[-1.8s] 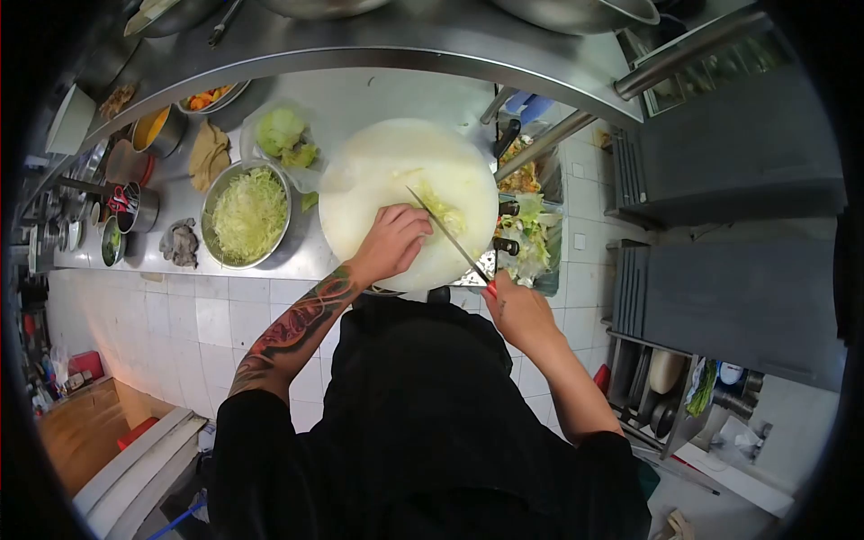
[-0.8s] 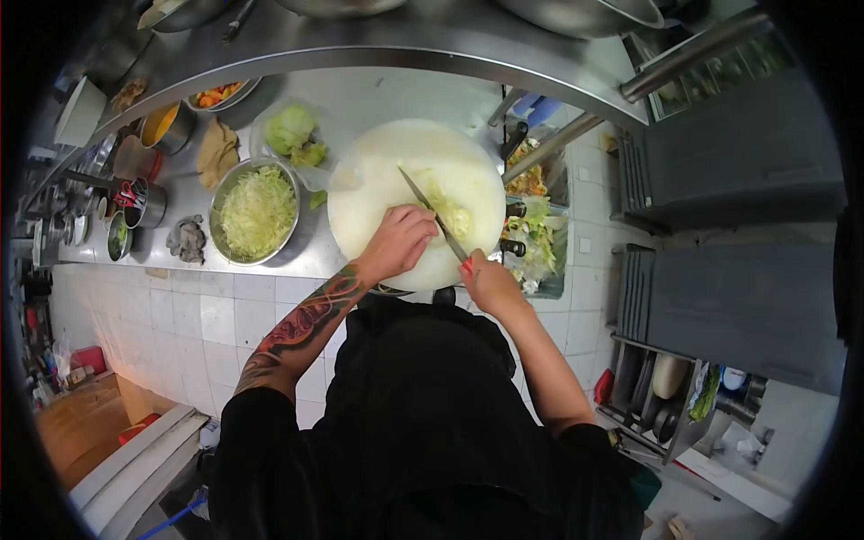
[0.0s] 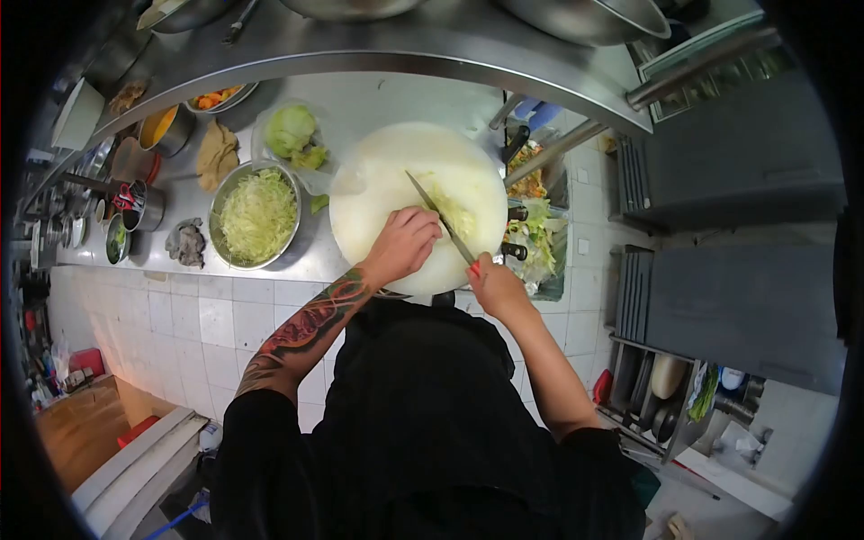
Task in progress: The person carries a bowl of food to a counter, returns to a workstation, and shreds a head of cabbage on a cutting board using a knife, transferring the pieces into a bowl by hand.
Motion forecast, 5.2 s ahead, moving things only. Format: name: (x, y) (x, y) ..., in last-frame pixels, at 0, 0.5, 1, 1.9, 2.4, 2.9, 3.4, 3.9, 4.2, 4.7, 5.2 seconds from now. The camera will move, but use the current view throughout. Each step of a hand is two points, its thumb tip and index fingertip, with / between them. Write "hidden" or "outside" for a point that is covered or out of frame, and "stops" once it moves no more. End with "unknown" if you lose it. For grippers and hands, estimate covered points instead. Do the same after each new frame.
red-handled knife: (447, 224) (447, 233) (456, 232) (440, 225) (448, 236) (447, 238) (437, 231) (433, 229) (431, 227) (437, 237) (426, 231)
left hand: (429, 239)/(437, 232) (430, 239)/(436, 232) (424, 240)/(433, 230) (424, 239)/(430, 231) (418, 243)/(426, 236) (420, 242)/(427, 235) (419, 242)/(424, 237) (419, 243)/(422, 238) stops
right hand: (474, 272)/(488, 270) (471, 274)/(485, 273) (480, 275)/(495, 272) (462, 268)/(476, 265) (478, 281)/(493, 277) (469, 277)/(484, 278) (459, 271)/(475, 270) (456, 271)/(472, 271) (455, 268)/(470, 268) (463, 278)/(479, 275) (451, 273)/(468, 271)

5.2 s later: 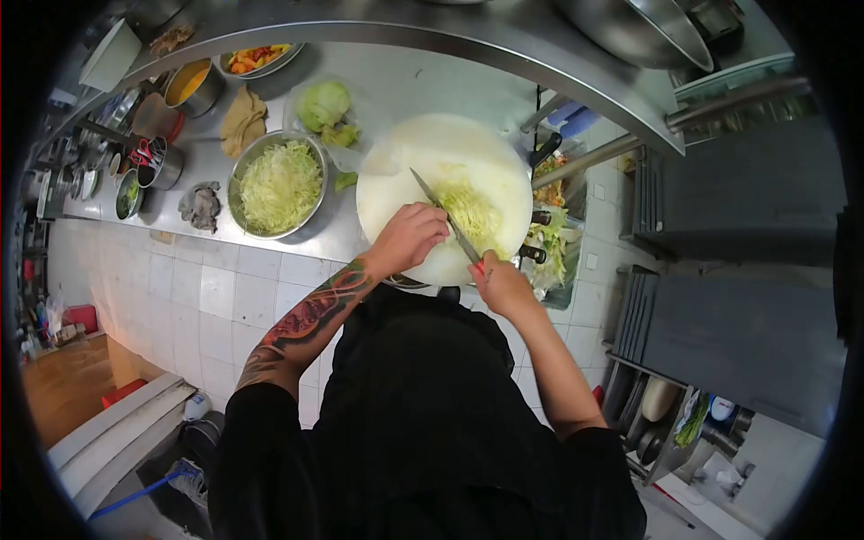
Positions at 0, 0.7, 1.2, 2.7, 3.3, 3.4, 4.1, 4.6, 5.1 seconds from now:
left hand: (442, 235)/(444, 230) (441, 236)/(442, 230) (435, 238)/(438, 228) (431, 235)/(432, 230) stops

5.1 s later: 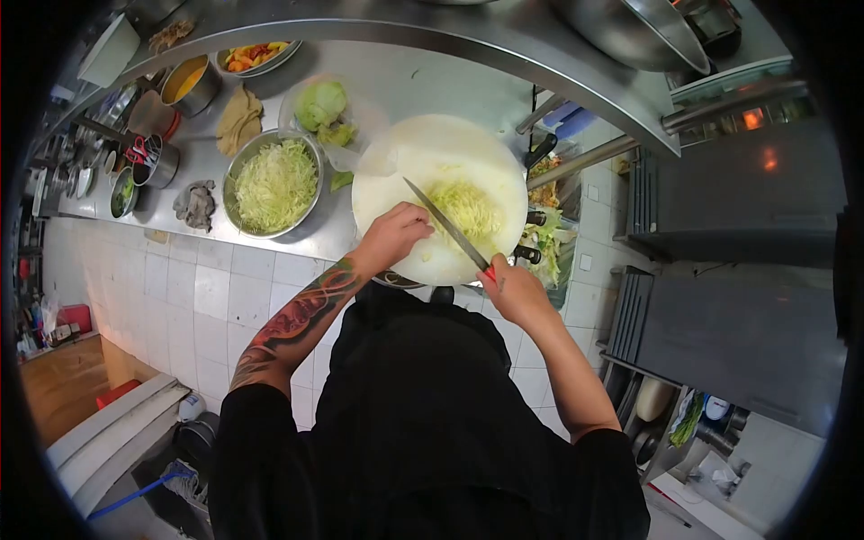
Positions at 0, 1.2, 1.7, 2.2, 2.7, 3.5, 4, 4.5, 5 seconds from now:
red-handled knife: (452, 231) (442, 234) (440, 235) (437, 236) (440, 232) (446, 229) (476, 222) (486, 233) (387, 196)
pile of shredded cabbage: (464, 211) (464, 211) (464, 211) (464, 211) (464, 211) (464, 211) (458, 212) (481, 215) (368, 156)
left hand: (422, 231)/(426, 229) (417, 229)/(423, 228) (414, 231)/(422, 230) (412, 232)/(418, 231) (408, 240)/(414, 237) (512, 272)/(526, 256) (466, 245)/(435, 187) (500, 240)/(499, 199) (392, 158)/(382, 137)
right hand: (479, 273)/(497, 270) (465, 272)/(482, 268) (465, 271)/(482, 269) (463, 275)/(480, 271) (464, 272)/(483, 268) (490, 287)/(499, 276) (481, 277)/(487, 257) (468, 279)/(472, 278) (388, 244)/(392, 240)

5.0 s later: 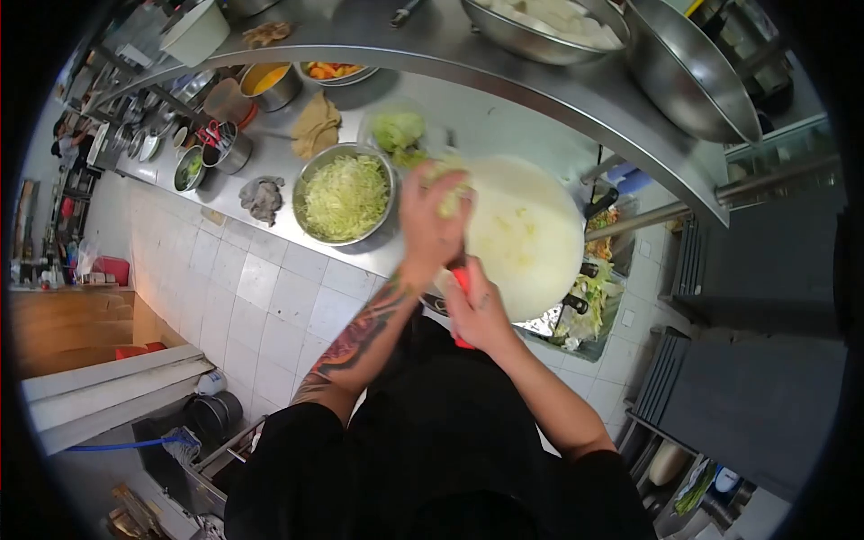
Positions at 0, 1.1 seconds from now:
red-handled knife: (456, 229) (526, 288)
pile of shredded cabbage: (444, 189) (366, 194)
left hand: (467, 194)/(459, 174) (495, 280)/(485, 221)
right hand: (450, 275)/(454, 271) (544, 335)/(545, 315)

